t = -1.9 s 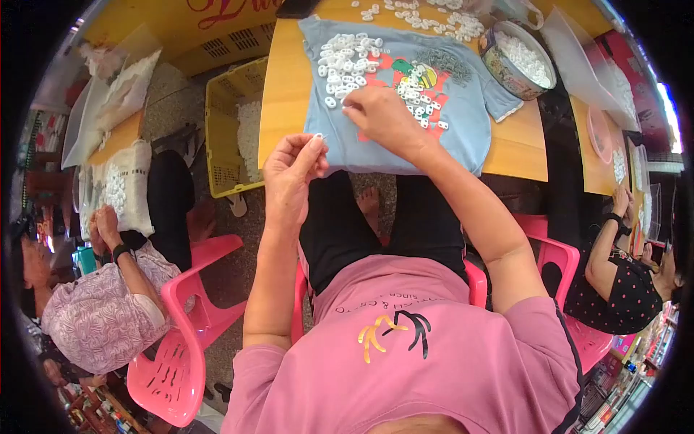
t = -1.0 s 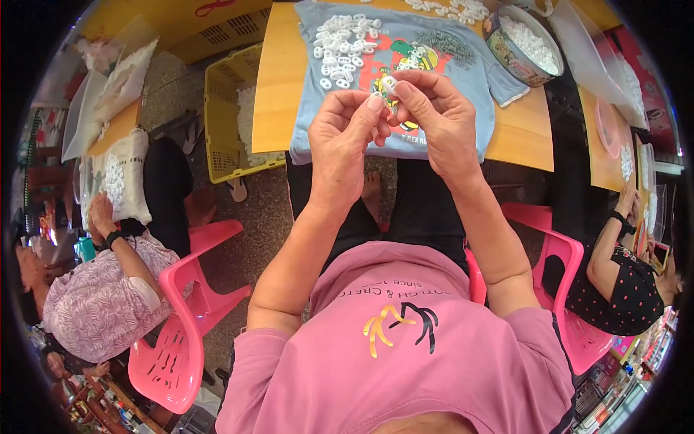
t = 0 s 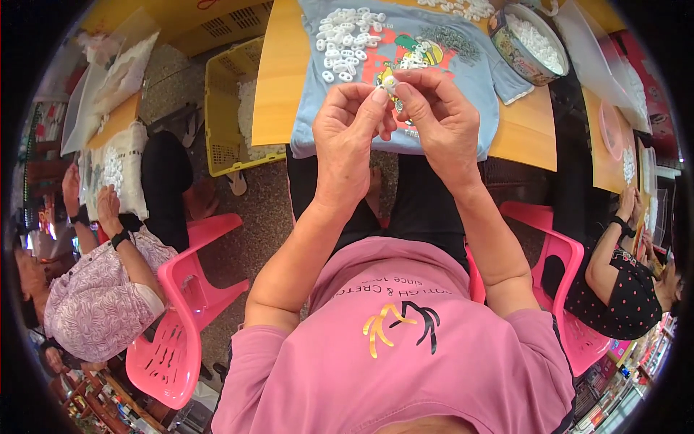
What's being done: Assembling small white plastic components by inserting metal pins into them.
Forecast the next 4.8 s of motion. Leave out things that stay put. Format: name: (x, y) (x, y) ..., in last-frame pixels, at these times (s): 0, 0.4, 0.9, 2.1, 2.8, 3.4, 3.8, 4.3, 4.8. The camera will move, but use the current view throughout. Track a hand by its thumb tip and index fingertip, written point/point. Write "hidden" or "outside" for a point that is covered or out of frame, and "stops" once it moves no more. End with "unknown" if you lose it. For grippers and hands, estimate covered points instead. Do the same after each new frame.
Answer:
white oval plastic shell: (389, 82) (389, 88) (379, 106) hidden hidden hidden hidden hidden hidden
small white two-hole plastic insert: hidden hidden hidden hidden hidden (461, 73) (470, 84) (445, 110) (440, 104)
left hand: (381, 92)/(378, 92) (384, 99)/(383, 100) (365, 103)/(389, 87) (250, 79)/(232, 61) (386, 117)/(394, 98) (376, 128)/(383, 113) (340, 104)/(343, 91) (439, 121)/(438, 111) (436, 108)/(435, 101)
right hand: (402, 91)/(398, 76) (402, 98)/(396, 82) (399, 100)/(397, 65) (453, 64)/(452, 59) (434, 51)/(433, 43) (464, 73)/(458, 67) (470, 85)/(469, 79) (457, 107)/(447, 111) (458, 99)/(456, 102)

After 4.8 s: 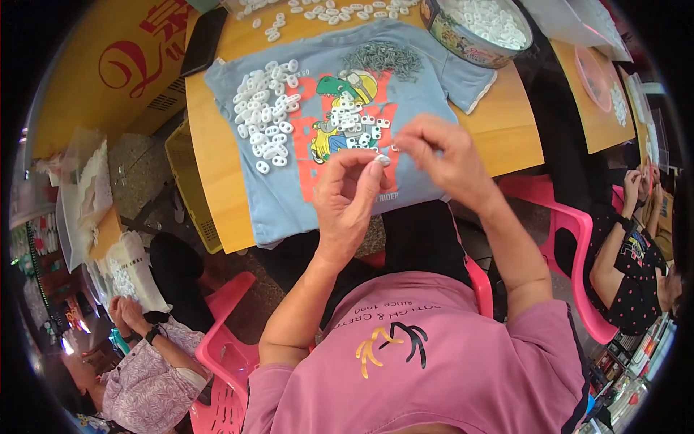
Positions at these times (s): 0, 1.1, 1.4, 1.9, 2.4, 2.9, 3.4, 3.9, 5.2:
small white two-hole plastic insert: (383, 159) (347, 152) (344, 160) (350, 155) (365, 156) (361, 163) (358, 162) (355, 157) (367, 165)
left hand: (378, 167)/(376, 157) (342, 157)/(343, 154) (337, 163)/(339, 160) (346, 163)/(347, 156) (359, 165)/(358, 158) (357, 172)/(357, 165) (359, 173)/(354, 167) (352, 164)/(353, 160) (368, 175)/(366, 170)
right hand: (403, 140)/(404, 141) (392, 80)/(398, 76) (394, 80)/(395, 77) (393, 78)/(385, 68) (383, 147)/(370, 144) (383, 150)/(371, 151) (376, 159)/(372, 158) (369, 153)/(363, 154) (379, 167)/(384, 167)

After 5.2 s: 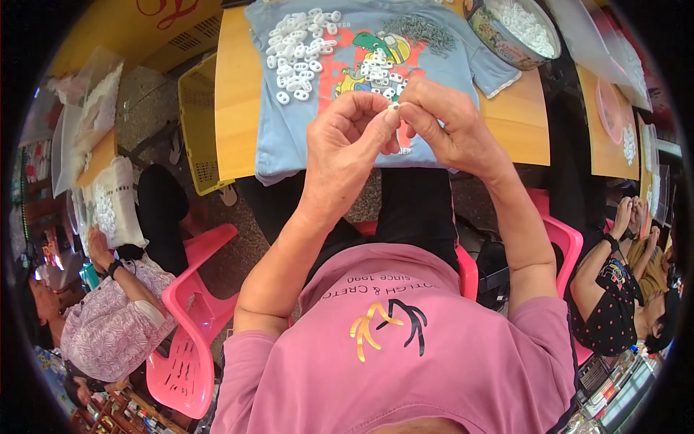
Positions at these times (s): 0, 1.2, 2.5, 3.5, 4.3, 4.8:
small white two-hole plastic insert: (394, 105) (283, 144) (320, 119) (349, 125) (339, 122) hidden
white oval plastic shell: hidden hidden (349, 116) (363, 106) (347, 113) (346, 121)
left hand: (393, 113)/(391, 112) (280, 150)/(285, 146) (317, 126)/(321, 116) (346, 131)/(345, 125) (340, 129)/(337, 127) (340, 142)/(338, 127)
right hand: (404, 111)/(408, 114) (311, 111)/(320, 107) (365, 116)/(355, 104) (381, 112)/(380, 99) (360, 128)/(357, 107) (362, 122)/(355, 103)

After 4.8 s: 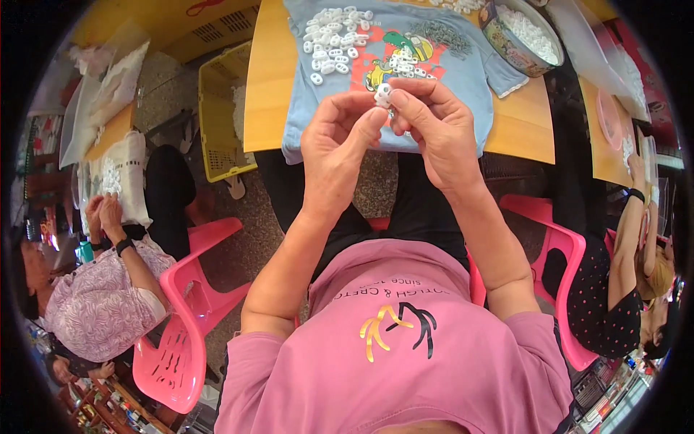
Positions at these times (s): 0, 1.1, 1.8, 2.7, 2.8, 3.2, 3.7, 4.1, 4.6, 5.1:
white oval plastic shell: (384, 95) (209, 87) hidden hidden hidden hidden hidden hidden hidden hidden
small white two-hole plastic insert: hidden hidden hidden hidden hidden (406, 76) (403, 83) (406, 94) (406, 95) (392, 81)
left hand: (377, 113)/(374, 102) (218, 85)/(205, 75) (372, 114)/(376, 94) (395, 139)/(400, 126) (394, 139)/(399, 125) (395, 112)/(397, 104) (400, 88)/(400, 86) (399, 96)/(401, 94) (400, 97)/(403, 94) (387, 83)/(389, 82)
right hand: (399, 96)/(392, 82) (453, 70)/(450, 62) (448, 66)/(450, 62) (416, 61)/(421, 59) (417, 63)/(421, 59) (413, 77)/(413, 78) (423, 69)/(421, 64) (420, 39)/(419, 36) (412, 41)/(414, 34) (427, 48)/(419, 45)

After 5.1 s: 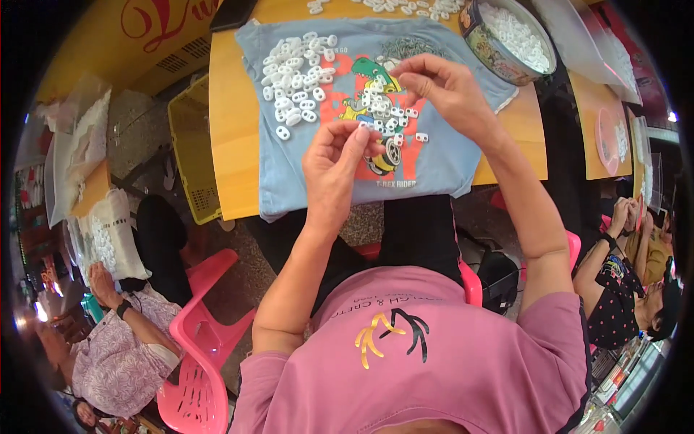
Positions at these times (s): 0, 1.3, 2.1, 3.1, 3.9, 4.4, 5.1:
small white two-hole plastic insert: (365, 126) (386, 154) (394, 146) (397, 164) (380, 167) (275, 173) (289, 184)
small metal pin: (391, 74) (391, 147) hidden hidden hidden hidden hidden
white oval plastic shell: (283, 132) (283, 132) (283, 132) (283, 132) (283, 132) (283, 132) (313, 150)
left hand: (360, 130)/(363, 126) (388, 161)/(380, 157) (395, 150)/(393, 150) (395, 168)/(391, 166) (379, 172)/(378, 170) (276, 178)/(278, 175) (286, 191)/(287, 181)
right hand: (403, 79)/(394, 73) (400, 139)/(392, 144) (413, 137)/(405, 142) (407, 169)/(412, 166) (388, 169)/(395, 167) (303, 142)/(301, 134) (317, 156)/(301, 142)

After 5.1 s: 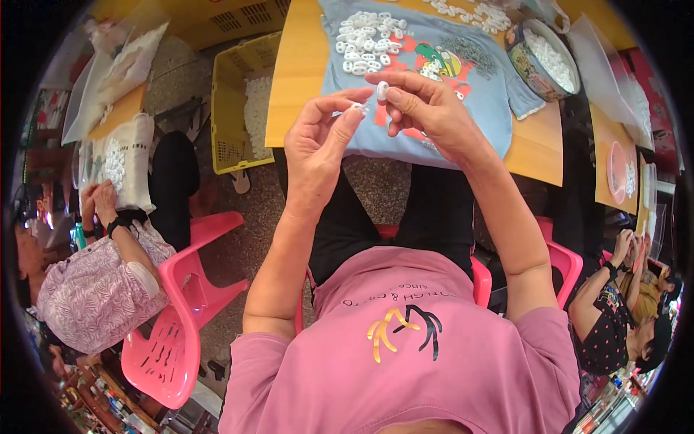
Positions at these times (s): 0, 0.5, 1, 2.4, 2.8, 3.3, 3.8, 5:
small white two-hole plastic insert: (359, 107) (397, 111) (404, 123) (402, 116) hidden hidden hidden hidden
white oval plastic shell: (382, 91) (426, 101) (418, 113) (406, 114) (395, 124) (374, 123) (314, 90) hidden
left hand: (356, 112)/(357, 105) (395, 114)/(394, 112) (404, 126)/(402, 125) (401, 119)/(402, 122) (386, 117)/(410, 109) (371, 127)/(397, 119) (325, 90)/(327, 75) (444, 129)/(443, 123)
right hand: (389, 92)/(371, 84) (438, 108)/(422, 86) (433, 117)/(415, 101) (417, 120)/(403, 104) (415, 123)/(408, 84) (393, 123)/(388, 80) (412, 109)/(405, 83) (458, 130)/(452, 121)

